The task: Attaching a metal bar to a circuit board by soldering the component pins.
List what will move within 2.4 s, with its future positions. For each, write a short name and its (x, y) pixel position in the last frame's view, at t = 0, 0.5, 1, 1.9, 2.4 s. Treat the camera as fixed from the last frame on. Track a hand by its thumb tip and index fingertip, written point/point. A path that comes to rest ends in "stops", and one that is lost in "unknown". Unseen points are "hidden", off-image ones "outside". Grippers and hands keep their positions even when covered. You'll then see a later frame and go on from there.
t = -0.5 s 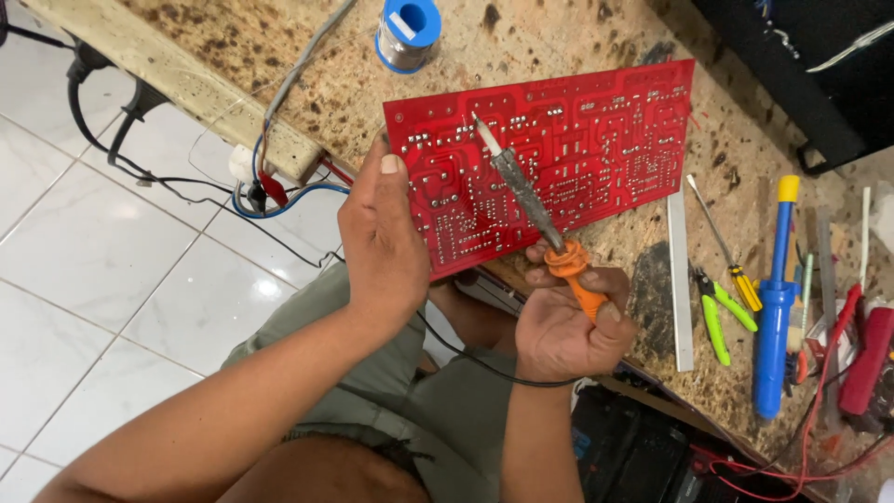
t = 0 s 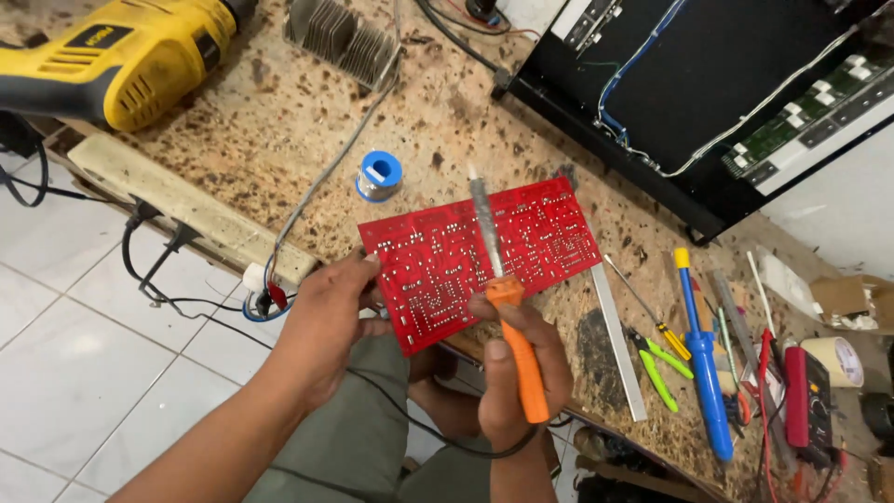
red circuit board: (482, 261) (478, 256) (478, 256) (510, 269) (515, 322)
orange-handled soldering iron: (503, 291) (326, 15) (333, 59) (359, 84) (359, 84)
left hand: (374, 259)/(401, 270) (258, 271)/(308, 262) (27, 345)/(92, 308) (395, 336)/(371, 298) (380, 260)/(382, 270)
right hand: (499, 343)/(500, 308) (312, 123)/(302, 27) (320, 124)/(314, 50) (630, 240)/(629, 235) (613, 378)/(656, 358)

